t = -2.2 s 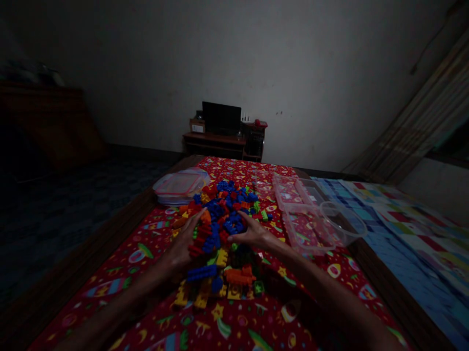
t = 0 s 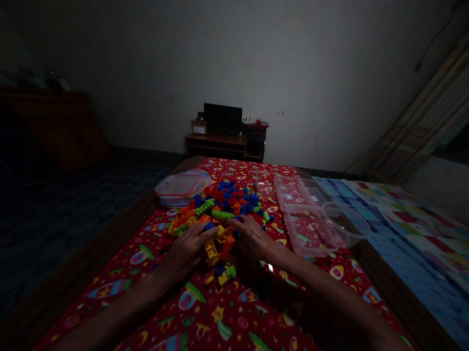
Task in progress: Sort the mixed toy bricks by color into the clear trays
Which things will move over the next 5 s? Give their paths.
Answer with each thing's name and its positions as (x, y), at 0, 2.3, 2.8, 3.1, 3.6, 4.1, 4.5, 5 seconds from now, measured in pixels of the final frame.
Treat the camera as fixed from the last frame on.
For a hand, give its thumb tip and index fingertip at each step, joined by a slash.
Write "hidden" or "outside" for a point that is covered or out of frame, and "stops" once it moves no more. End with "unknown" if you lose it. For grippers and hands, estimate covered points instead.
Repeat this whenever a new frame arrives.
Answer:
pile of mixed toy bricks: (221, 224) (227, 239) (226, 242) (218, 244) (224, 247) stops
left hand: (203, 244)/(218, 228) (178, 211)/(180, 200) (182, 220)/(185, 210) (173, 216)/(177, 208) (188, 206)/(196, 201) (204, 192)/(211, 191) (174, 237)/(180, 221) (192, 226)/(190, 214)

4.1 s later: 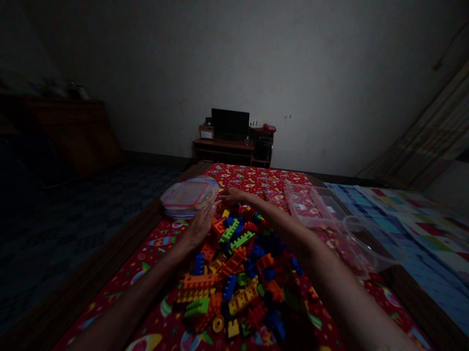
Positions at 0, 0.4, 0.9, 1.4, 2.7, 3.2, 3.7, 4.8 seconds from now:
pile of mixed toy bricks: (236, 268) (235, 268) (235, 264) (231, 267) (237, 266) (229, 270) (224, 270) (226, 274)
left hand: (213, 206)/(221, 202) (180, 255)/(187, 235) (199, 242)/(197, 226) (175, 266)/(176, 241) (214, 271)/(209, 233) (199, 245)/(193, 219) (170, 236)/(177, 219) (205, 241)/(202, 219)
right hand: (220, 199)/(222, 204) (235, 203)/(232, 206) (254, 231)/(258, 223) (281, 256)/(281, 236) (234, 250)/(235, 216) (234, 214)/(237, 205) unknown

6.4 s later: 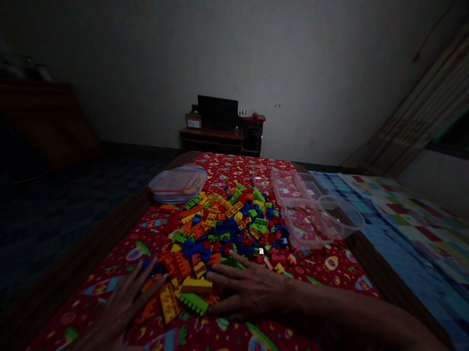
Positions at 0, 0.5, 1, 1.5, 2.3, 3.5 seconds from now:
pile of mixed toy bricks: (216, 242) (221, 235) (224, 235) (228, 238) (231, 223) (228, 242)
left hand: (151, 341)/(161, 279) (203, 241)/(204, 218) (178, 249)/(174, 228) (229, 211)/(230, 201) (164, 208)/(163, 205) (194, 208)/(196, 202)
right hand: (231, 325)/(211, 315) (246, 234)/(241, 215) (253, 268)/(251, 237) (253, 235)/(251, 219) (211, 264)/(208, 257) (203, 190)/(202, 187)

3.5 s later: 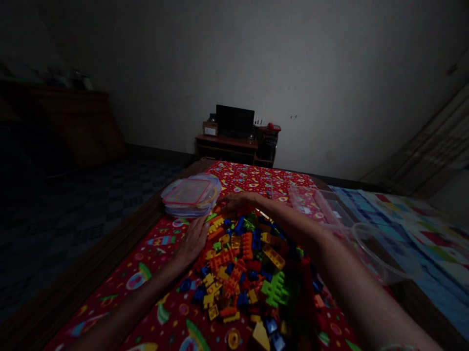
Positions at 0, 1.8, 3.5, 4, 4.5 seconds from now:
pile of mixed toy bricks: (242, 268) (264, 273) (280, 263) stops
small green brick: hidden hidden (322, 234) (322, 234) (308, 236)
left hand: (207, 225)/(210, 217) (256, 204)/(255, 206) (195, 238)/(200, 236) unknown
right hand: (219, 205)/(217, 201) (280, 224)/(276, 227) (312, 244)/(309, 245) (321, 234)/(319, 241) (305, 246)/(307, 248)

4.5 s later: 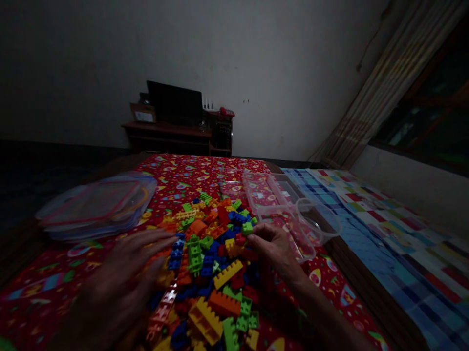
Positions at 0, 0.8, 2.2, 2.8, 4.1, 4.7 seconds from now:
small green brick: (248, 228) (281, 189) (290, 197) hidden hidden hidden
left hand: (179, 258)/(192, 237) (212, 255)/(214, 232) (185, 239)/(195, 225) (179, 230)/(186, 219) (187, 243)/(195, 228) (187, 243)/(191, 234)
right hand: (247, 239)/(250, 240) (282, 194)/(279, 196) (293, 191)/(290, 191) (196, 265)/(195, 241) unknown

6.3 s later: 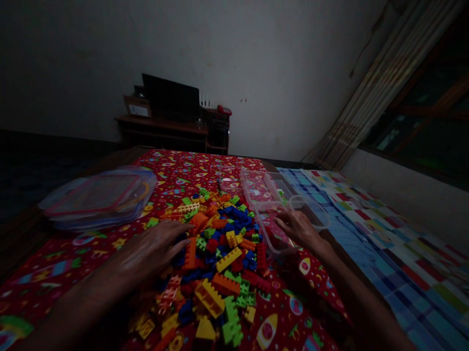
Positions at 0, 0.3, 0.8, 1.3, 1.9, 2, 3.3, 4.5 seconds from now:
red toy brick: (262, 256) (260, 258) (257, 261) (280, 229) (274, 232) stops
blue toy brick: hidden hidden hidden hidden hidden hidden (234, 215) (256, 190)
left hand: (192, 238)/(194, 232) (193, 235)/(196, 229) (209, 246)/(218, 244) (208, 244)/(215, 242) (200, 241)/(214, 226) (197, 242)/(214, 224) (216, 250)/(216, 245) (193, 224)/(197, 213)
right hand: (275, 219)/(277, 228) (264, 259)/(257, 256) (263, 265)/(255, 262) (279, 221)/(280, 229) (227, 243)/(227, 242) (226, 245)/(225, 242) (235, 237)/(238, 230) (262, 190)/(266, 201)

